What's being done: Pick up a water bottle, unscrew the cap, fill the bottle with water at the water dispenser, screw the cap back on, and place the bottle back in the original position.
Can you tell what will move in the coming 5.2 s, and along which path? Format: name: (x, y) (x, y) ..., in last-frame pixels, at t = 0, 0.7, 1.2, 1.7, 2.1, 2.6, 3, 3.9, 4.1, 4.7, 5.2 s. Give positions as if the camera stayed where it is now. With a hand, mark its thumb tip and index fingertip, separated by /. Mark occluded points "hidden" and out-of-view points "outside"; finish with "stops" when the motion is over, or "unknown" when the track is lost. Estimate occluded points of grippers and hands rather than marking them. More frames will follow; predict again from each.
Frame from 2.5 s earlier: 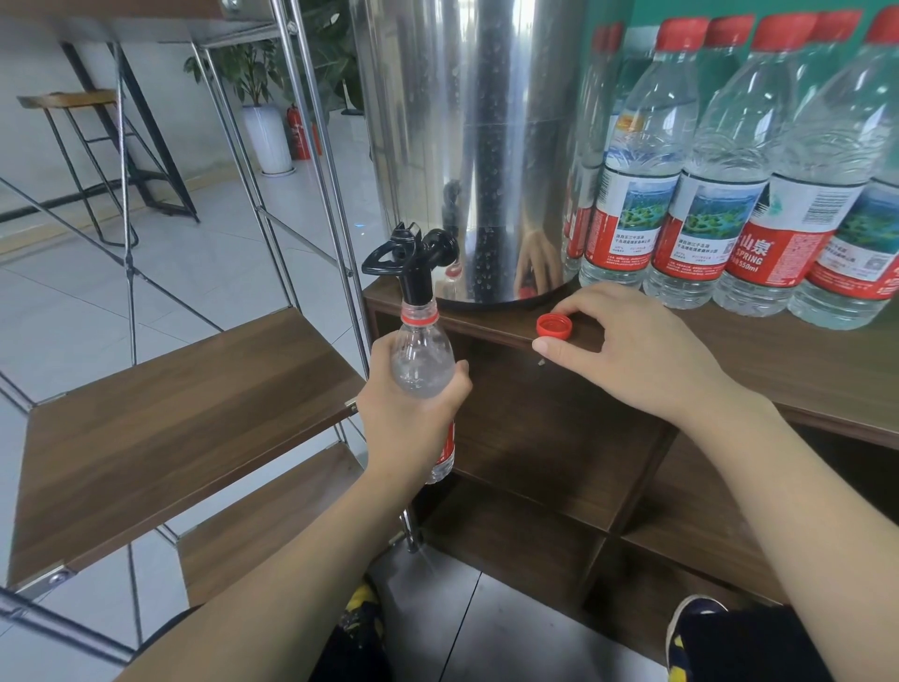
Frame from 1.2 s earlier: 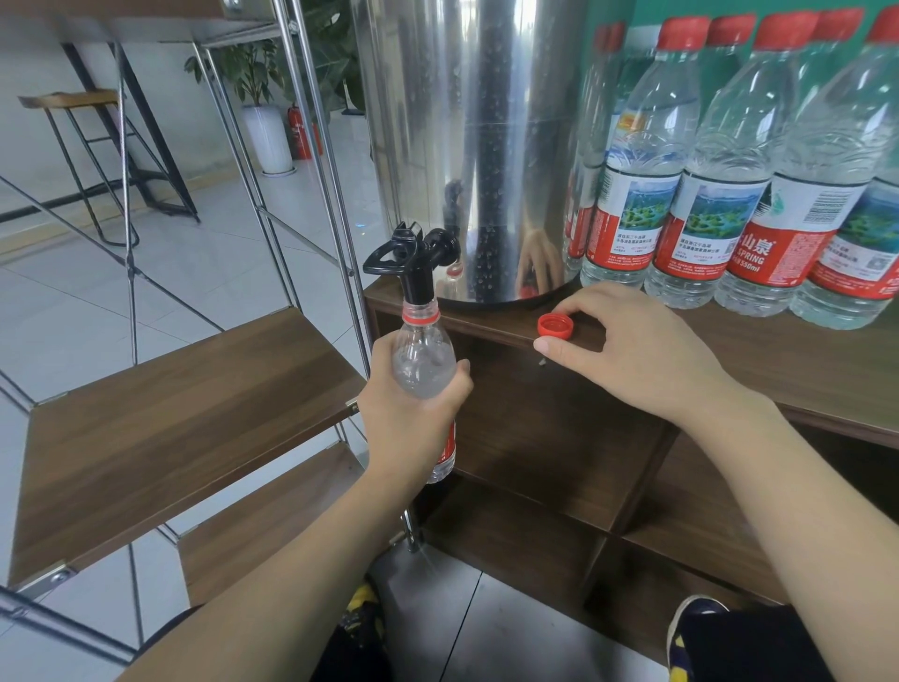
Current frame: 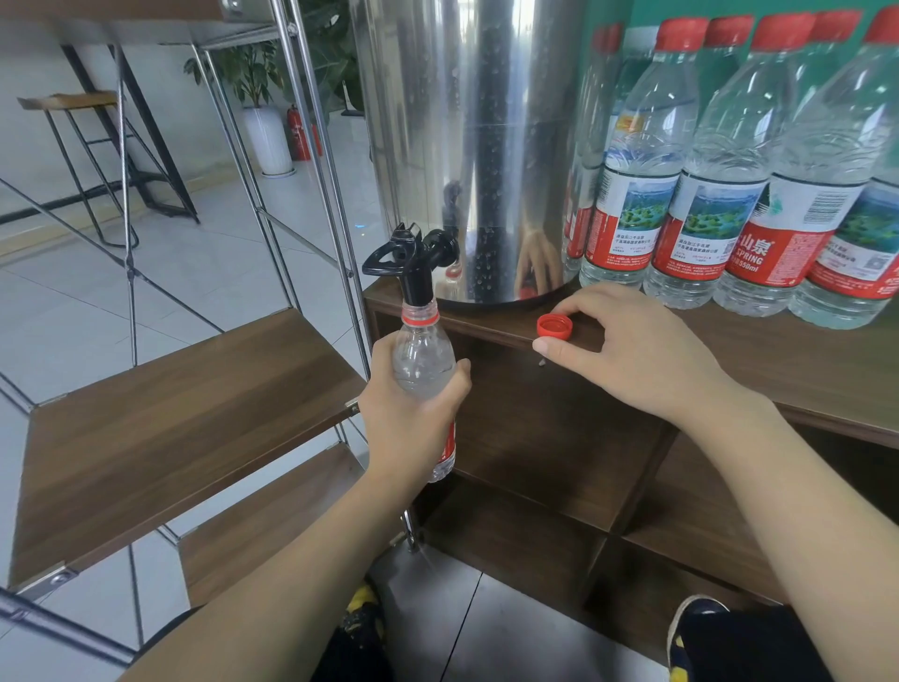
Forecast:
black dispenser tap lever: (388, 260) (388, 260) (388, 260) (388, 260) (388, 260) (388, 260) (388, 260) (398, 257) (398, 257) (395, 253) (399, 199)
right hand: (542, 338)/(550, 316) (541, 338)/(549, 315) (540, 339)/(549, 317) (541, 339)/(550, 314) (541, 338)/(551, 314) (543, 330)/(558, 299) (491, 305)/(504, 282) (374, 274)/(398, 260) (380, 275)/(401, 257) (381, 261)/(409, 253) (390, 174)/(415, 195)

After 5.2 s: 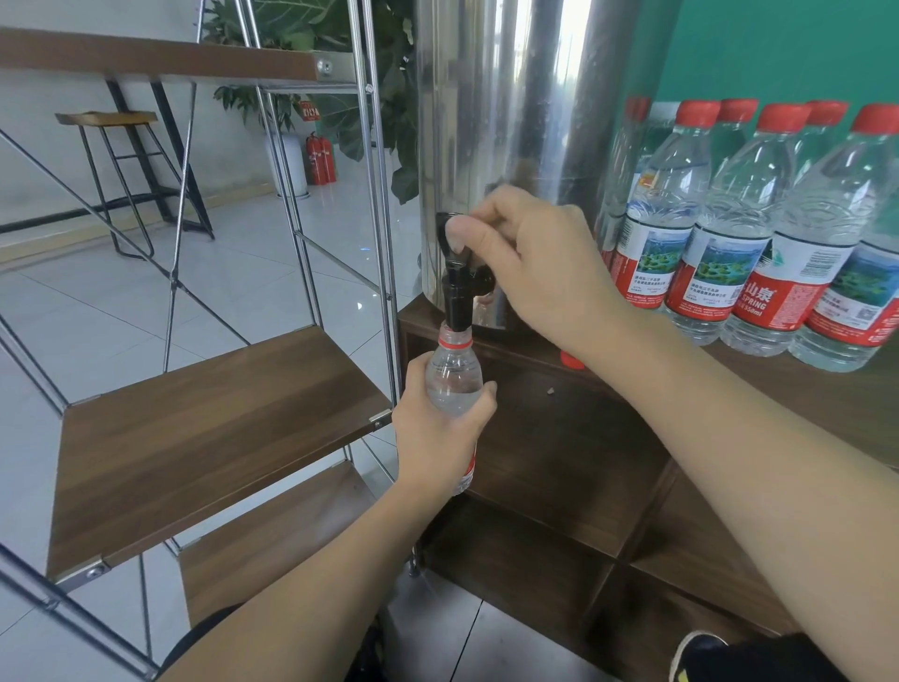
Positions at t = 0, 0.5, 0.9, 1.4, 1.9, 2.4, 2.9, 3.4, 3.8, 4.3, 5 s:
clear water bottle with red label: (454, 409) (453, 410) (452, 418) (460, 440) (489, 468) (515, 484) (571, 465) (632, 282) (651, 255) (642, 256) (642, 256)
red bottle cap: (572, 360) (572, 360) (566, 353) (494, 342) (513, 368) (553, 385) (623, 361) (658, 130) (683, 125) (677, 121) (677, 121)
left hand: (495, 382)/(447, 351) (496, 384)/(450, 353) (495, 392)/(448, 360) (508, 416)/(464, 378) (547, 452)/(503, 399) (578, 475)/(541, 419) (640, 447)/(584, 389) (719, 232)/(658, 211) (740, 211)/(658, 183) (670, 340)/(603, 281) outside
right hand: (452, 216)/(467, 234) (547, 327)/(573, 307) (545, 364)/(555, 334) (484, 368)/(474, 316) (494, 392)/(498, 369) (556, 395)/(537, 370) (595, 368)/(635, 377) (752, 393)/(743, 389) (763, 402)/(747, 389) (789, 415)/(773, 393) outside

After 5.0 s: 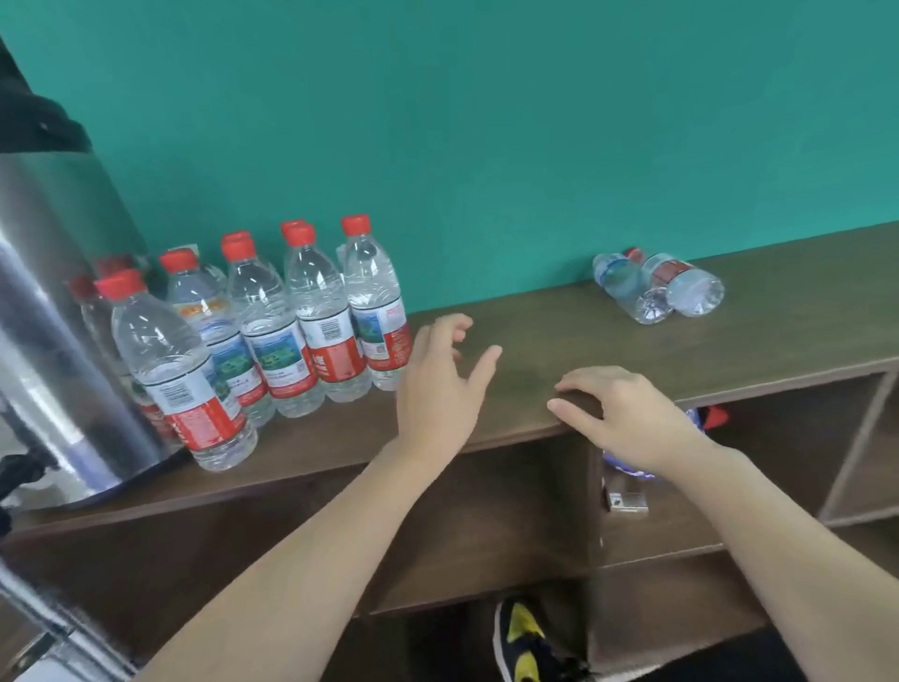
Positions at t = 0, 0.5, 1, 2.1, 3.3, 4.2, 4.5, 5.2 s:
clear water bottle with blue label: (631, 288) (631, 288) (562, 308) (198, 562) (113, 624) (102, 586) stops
translucent white bottle cap: (600, 260) (595, 268) (589, 276) (218, 493) hidden (136, 498) stops
left hand: (494, 347)/(468, 322) (679, 301)/(656, 269) (582, 328)/(569, 307) (195, 588)/(171, 514) (109, 590)/(62, 588) (99, 561)/(42, 557) (107, 558)/(51, 557) (103, 551)/(46, 549)
right hand: (556, 404)/(560, 394) (690, 369)/(695, 373) (648, 366)/(658, 368) (170, 484)/(219, 508) (81, 501)/(106, 456) (7, 510)/(11, 472) (209, 447)/(233, 442) (213, 476)/(258, 458)

